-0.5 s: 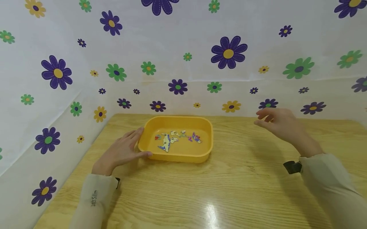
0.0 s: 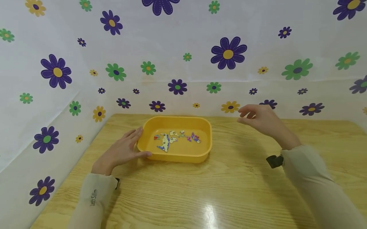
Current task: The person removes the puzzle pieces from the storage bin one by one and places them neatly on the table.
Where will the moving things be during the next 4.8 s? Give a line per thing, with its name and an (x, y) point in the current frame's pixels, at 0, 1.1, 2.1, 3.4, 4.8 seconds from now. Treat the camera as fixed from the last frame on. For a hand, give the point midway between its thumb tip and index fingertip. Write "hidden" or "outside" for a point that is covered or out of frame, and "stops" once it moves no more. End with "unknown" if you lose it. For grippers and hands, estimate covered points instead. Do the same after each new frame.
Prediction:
right hand: (237, 117) (208, 115) (190, 127) (189, 137) (190, 137)

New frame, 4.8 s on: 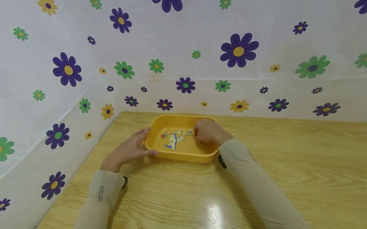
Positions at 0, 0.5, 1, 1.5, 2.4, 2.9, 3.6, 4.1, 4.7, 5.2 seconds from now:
small pink puzzle piece: hidden (201, 126) (210, 121) (223, 121) (242, 128) (245, 134) stops
right hand: (197, 136) (202, 128) (210, 122) (222, 121) (240, 128) (243, 131) (229, 123) (213, 123) (203, 128) (195, 128)

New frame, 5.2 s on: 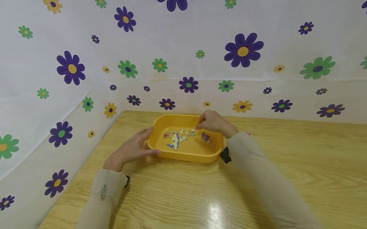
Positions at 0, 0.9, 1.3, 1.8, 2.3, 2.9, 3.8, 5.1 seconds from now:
purple and blue puzzle piece: (206, 137) (206, 137) (202, 140) (201, 141) (202, 144) (202, 142) (195, 132) (217, 122)
right hand: (198, 128) (204, 129) (202, 131) (200, 138) (200, 139) (200, 137) (195, 130) (217, 119)

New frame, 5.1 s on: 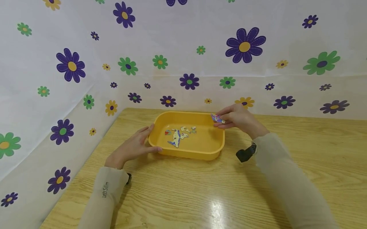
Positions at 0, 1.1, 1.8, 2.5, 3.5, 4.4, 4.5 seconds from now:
purple and blue puzzle piece: (218, 119) (246, 118) (258, 120) (262, 129) (259, 131) stops
right hand: (218, 116) (245, 116) (257, 119) (262, 129) (255, 122) (230, 113) (228, 113)

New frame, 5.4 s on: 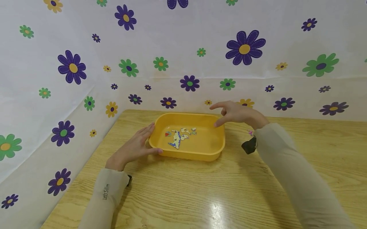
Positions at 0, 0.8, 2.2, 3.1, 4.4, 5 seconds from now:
small green puzzle piece: (194, 133) (194, 133) (194, 133) (195, 135) (202, 123) (218, 117)
right hand: (211, 117) (200, 126) (197, 132) (197, 135) (203, 124) (218, 118)

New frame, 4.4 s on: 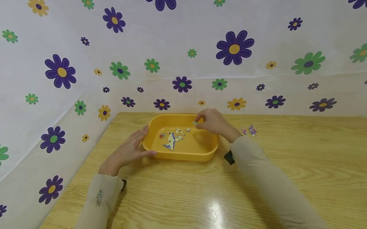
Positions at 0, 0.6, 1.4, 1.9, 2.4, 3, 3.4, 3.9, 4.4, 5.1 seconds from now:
small green puzzle piece: (195, 123) (211, 117) (230, 118) (242, 119) (253, 123) (260, 129) stops
right hand: (197, 124) (211, 118) (229, 118) (241, 120) (252, 123) (260, 128) (260, 129) (252, 121) (234, 116) (212, 115)

